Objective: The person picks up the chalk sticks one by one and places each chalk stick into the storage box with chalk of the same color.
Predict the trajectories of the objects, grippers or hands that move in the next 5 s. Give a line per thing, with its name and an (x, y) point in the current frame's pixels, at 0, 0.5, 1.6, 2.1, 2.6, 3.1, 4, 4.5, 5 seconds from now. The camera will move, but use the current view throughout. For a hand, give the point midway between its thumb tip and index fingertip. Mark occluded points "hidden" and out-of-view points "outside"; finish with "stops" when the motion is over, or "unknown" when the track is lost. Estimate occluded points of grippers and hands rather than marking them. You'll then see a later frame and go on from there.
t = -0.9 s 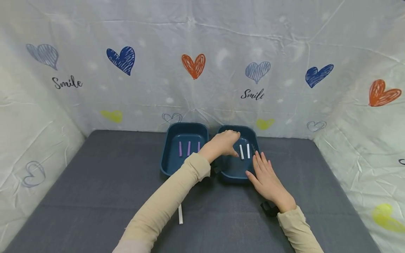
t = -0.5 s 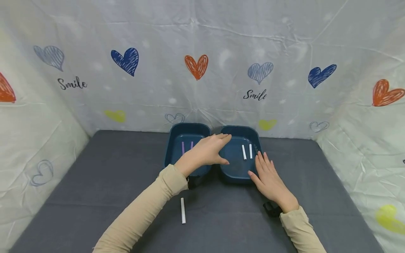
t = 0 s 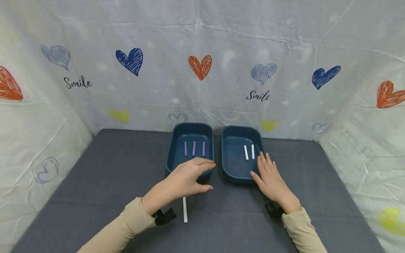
white chalk stick: (185, 209) (185, 209) (185, 211) (187, 211) (191, 205) (195, 198) (215, 177) (226, 160) (234, 149)
left hand: (202, 175) (180, 204) (175, 210) (177, 209) (182, 203) (185, 195) (204, 175) (215, 159) (224, 149)

